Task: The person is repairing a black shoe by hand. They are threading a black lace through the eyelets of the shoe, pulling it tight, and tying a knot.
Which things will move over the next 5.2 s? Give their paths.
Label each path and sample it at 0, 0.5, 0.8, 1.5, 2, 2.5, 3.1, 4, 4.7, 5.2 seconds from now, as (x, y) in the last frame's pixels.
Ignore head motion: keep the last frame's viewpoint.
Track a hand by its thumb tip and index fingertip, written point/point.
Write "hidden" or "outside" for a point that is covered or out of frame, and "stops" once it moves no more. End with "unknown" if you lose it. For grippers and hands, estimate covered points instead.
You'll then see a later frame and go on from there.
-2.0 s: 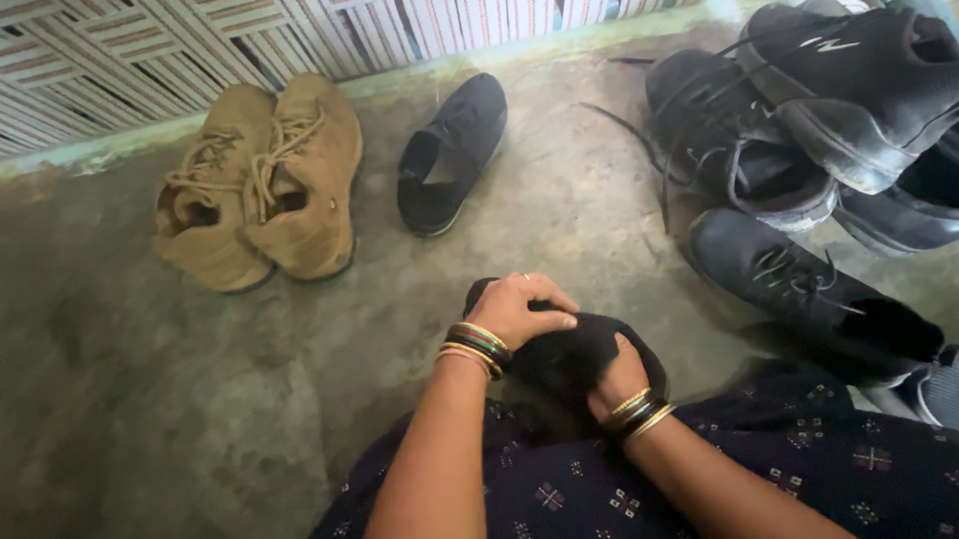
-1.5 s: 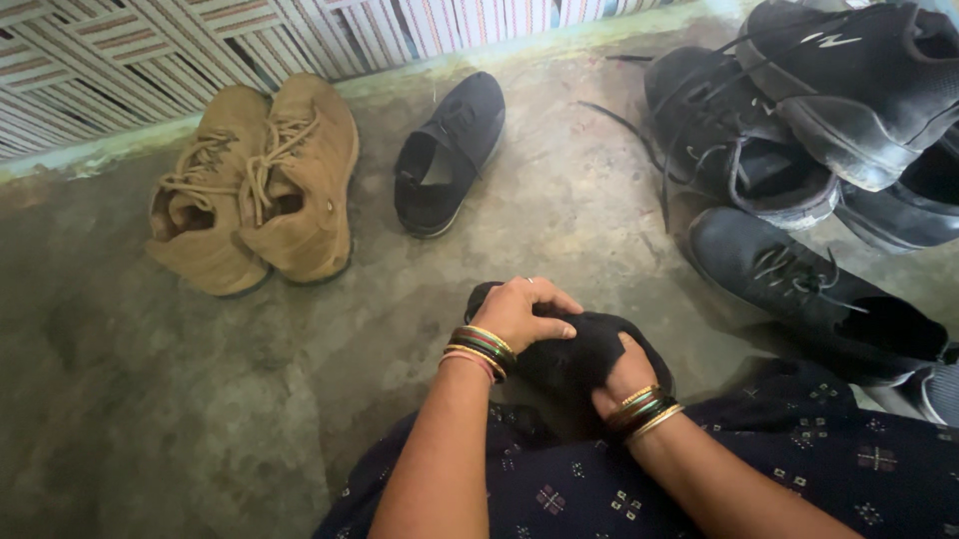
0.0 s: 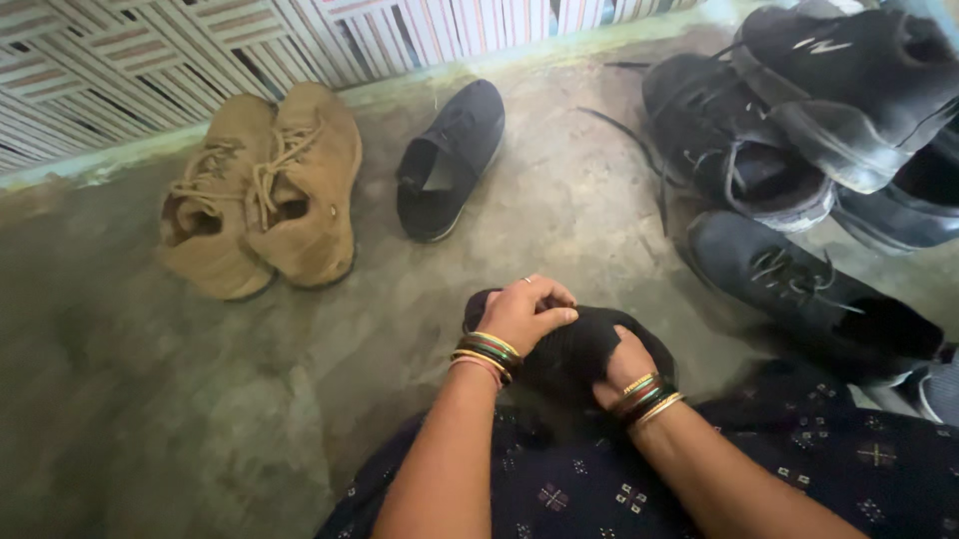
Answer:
black canvas shoe: (569, 349) (599, 344) (591, 402) (601, 362) (557, 294) (586, 281) (611, 296) (603, 299) (582, 304) (582, 304)
black shoelace: hidden (557, 298) (524, 280) (738, 361) (666, 340) (615, 266) (633, 276) hidden hidden hidden
left hand: (567, 319)/(562, 309) (525, 268)/(521, 266) (479, 274)/(489, 269) (579, 297)/(578, 294) (548, 305)/(538, 308) (578, 290)/(567, 297) (613, 318)/(609, 321) (608, 322)/(596, 331) (550, 317)/(553, 319) (556, 318)/(554, 319)
right hand: (589, 323)/(576, 318) (651, 317)/(644, 301) (574, 336)/(559, 291) (819, 282)/(777, 289) (693, 286)/(672, 282) (641, 284)/(628, 273) (644, 281)/(646, 270) (632, 278)/(626, 270) (592, 284)/(590, 283) (596, 292)/(592, 284)

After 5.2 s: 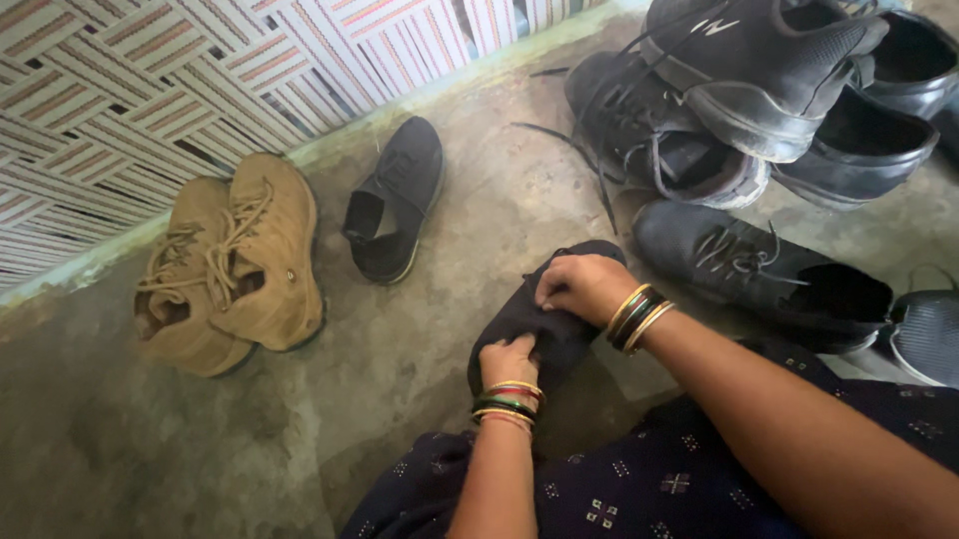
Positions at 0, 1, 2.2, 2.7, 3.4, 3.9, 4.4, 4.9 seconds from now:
black canvas shoe: (539, 320) (534, 328) (521, 345) (516, 338) (557, 315) (545, 319) (538, 322) (536, 321)
black shoelace: hidden hidden (432, 343) (428, 343) (660, 322) (564, 328) (549, 305) (549, 309)
left hand: (531, 333)/(531, 334) (526, 335)/(524, 343) (377, 363)/(378, 370) (382, 352)/(375, 358) (563, 319)/(543, 326) (535, 310)/(541, 320) (522, 337)/(527, 327) (524, 338)/(525, 331)
right hand: (549, 306)/(545, 299) (548, 312)/(545, 298) (534, 300)/(542, 300) (636, 201)/(620, 210) (632, 270)/(621, 264) (580, 332)/(574, 324) (572, 338)/(575, 331) (568, 339)/(569, 331)

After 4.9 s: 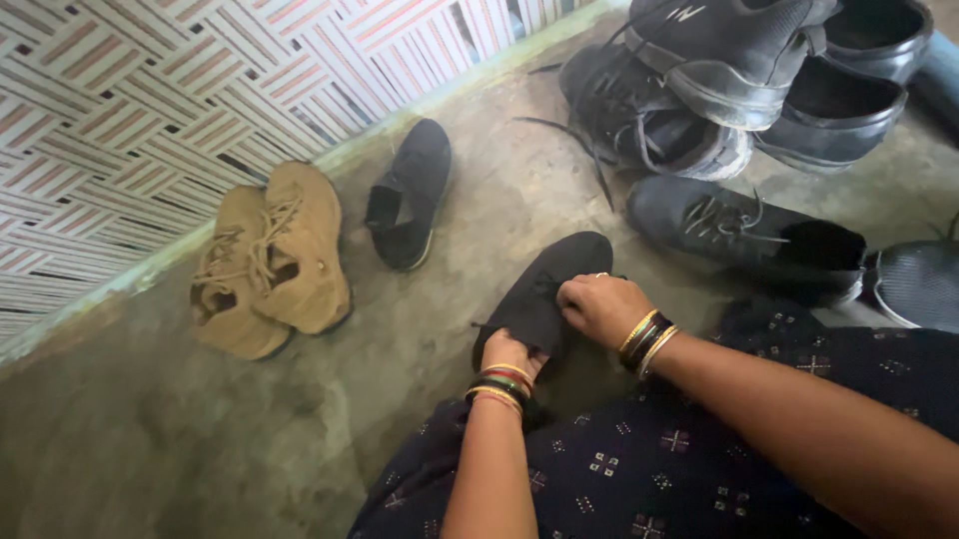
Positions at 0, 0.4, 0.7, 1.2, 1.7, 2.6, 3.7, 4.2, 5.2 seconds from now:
black canvas shoe: (539, 299) (541, 304) (538, 306) (514, 307) (472, 340) (487, 339) (536, 311) (549, 314) (563, 364)
black shoelace: (548, 284) (548, 286) (544, 288) (486, 308) (418, 331) (436, 313) (564, 276) (579, 254) hidden
left hand: (530, 318)/(532, 312) (541, 324)/(541, 322) (539, 326)/(539, 325) (505, 328)/(499, 324) (405, 324)/(394, 321) (405, 312)/(387, 310) (538, 293)/(532, 307) (550, 259)/(550, 261) (540, 357)/(518, 341)
right hand: (566, 310)/(568, 303) (567, 310)/(567, 303) (567, 314)/(566, 305) (579, 337)/(551, 272) (559, 323)/(538, 279) (512, 326)/(496, 297) (574, 261)/(562, 262) (591, 255)/(588, 264) (563, 340)/(551, 341)

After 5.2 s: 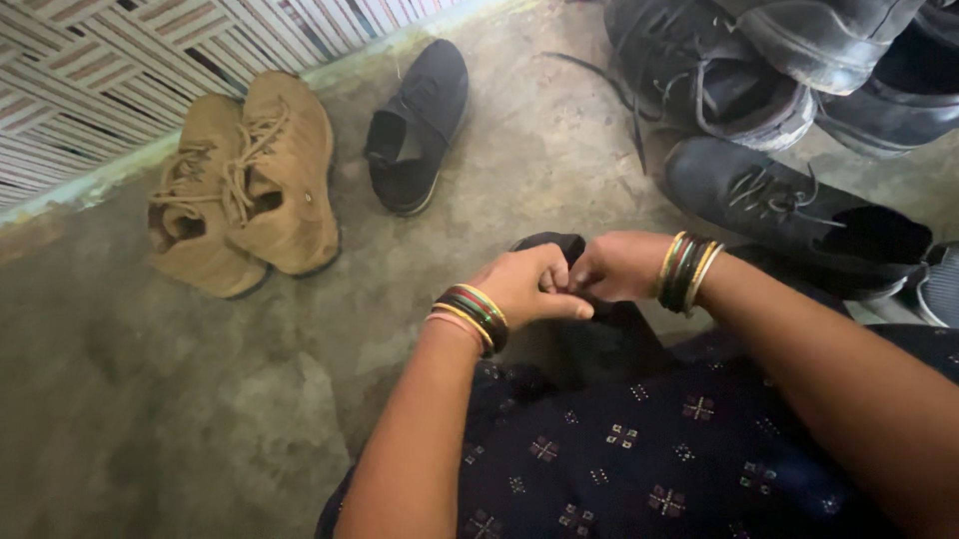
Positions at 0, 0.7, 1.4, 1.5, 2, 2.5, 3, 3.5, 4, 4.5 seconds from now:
black canvas shoe: (592, 322) (601, 320) (595, 312) (598, 315) (603, 320) (607, 316) (590, 289) (517, 245) (518, 252) (525, 250)
black shoelace: hidden hidden hidden hidden hidden hidden hidden hidden (458, 205) (637, 237)
left hand: (572, 312)/(548, 292) (577, 312)/(573, 289) (579, 295)/(565, 279) (579, 298)/(578, 289) (584, 322)/(581, 307) (588, 316)/(580, 295) (551, 262)/(555, 263) (483, 206)/(484, 203) (419, 202)/(392, 193) (487, 228)/(470, 252)
right hand: (590, 297)/(577, 297) (595, 307)/(602, 305) (596, 313)/(609, 310) (594, 316)/(603, 315) (593, 304)/(593, 314) (593, 298)/(584, 280) (606, 250)/(588, 239) (555, 301)/(550, 222) (562, 267)/(554, 202) (636, 188)/(644, 177)

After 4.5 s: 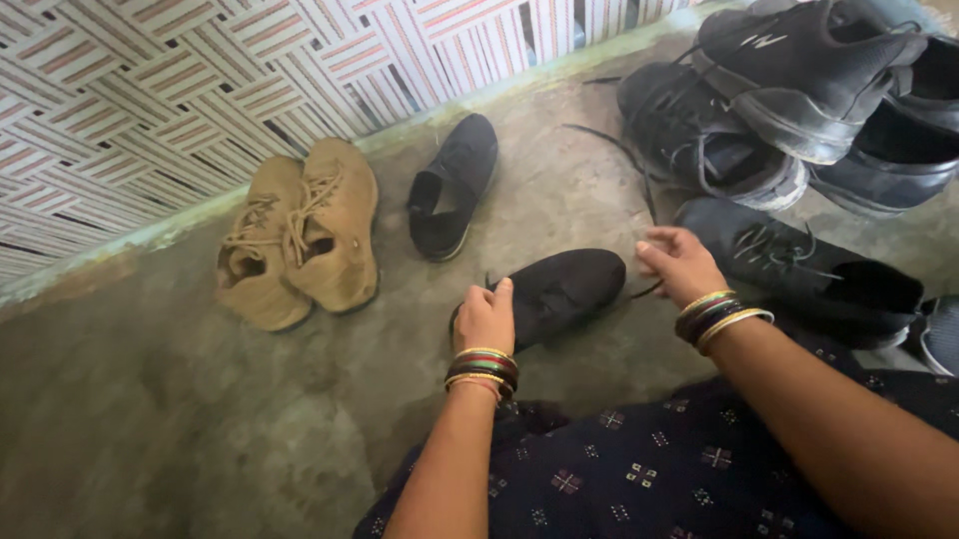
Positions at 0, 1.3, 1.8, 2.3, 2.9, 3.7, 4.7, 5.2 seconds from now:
black canvas shoe: (542, 299) (559, 326) (560, 329) (542, 257) (563, 301) (569, 285) (566, 272) (553, 273)
black shoelace: (644, 290) (577, 292) (580, 270) (574, 259) (565, 245) (574, 241) (570, 232) (567, 231)
left hand: (508, 279)/(492, 300) (548, 309)/(542, 294) (562, 319)/(549, 300) (551, 291)/(550, 293) (577, 296)/(574, 299) (566, 301)/(566, 285) (567, 286)/(559, 273) (541, 260)/(533, 263)
right hand: (642, 246)/(649, 237) (581, 301)/(582, 287) (588, 273)/(574, 261) (609, 246)/(586, 247) (605, 317)/(597, 311) (596, 307)/(609, 307) (602, 290)/(607, 285) (580, 301)/(591, 291)

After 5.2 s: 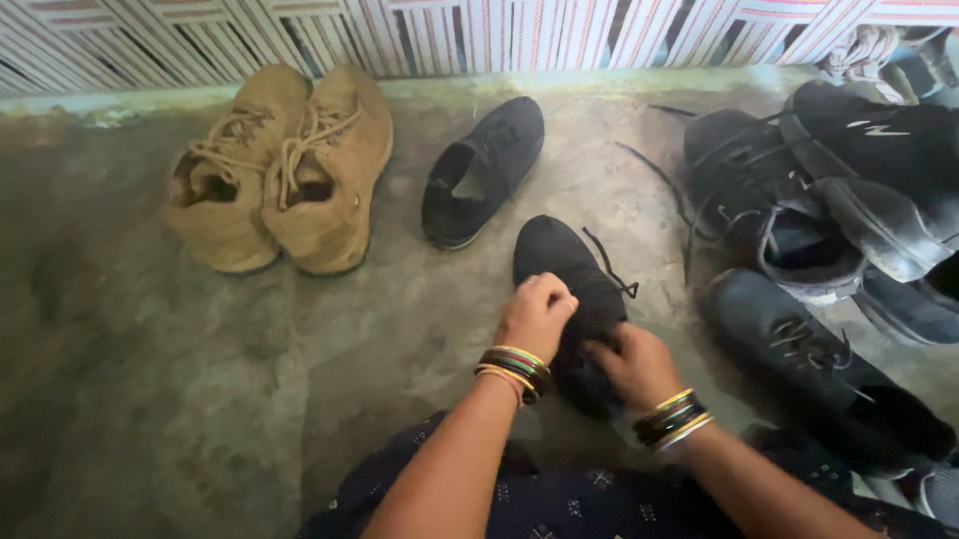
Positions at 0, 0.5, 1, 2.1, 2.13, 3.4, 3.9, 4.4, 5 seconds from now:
black canvas shoe: (581, 314) (615, 371) stops
black shoelace: (611, 274) (624, 302) (609, 373) (598, 372) (597, 370) (627, 311) (636, 324) (616, 331) (594, 346)
left hand: (572, 296)/(561, 295) (471, 229)/(476, 233) (469, 280)/(464, 289) (549, 364)/(537, 353) (550, 362)/(537, 353) (625, 309)/(610, 305) (611, 305)/(595, 356) (606, 309)/(603, 333) (505, 279)/(498, 285)
right hand: (591, 347)/(603, 339) (621, 320)/(621, 305) (703, 383)/(701, 379) (641, 397)/(626, 366) (645, 399)/(629, 374) (637, 339)/(621, 314) (639, 343)/(624, 336) (645, 359)/(611, 340) (696, 320)/(659, 313)

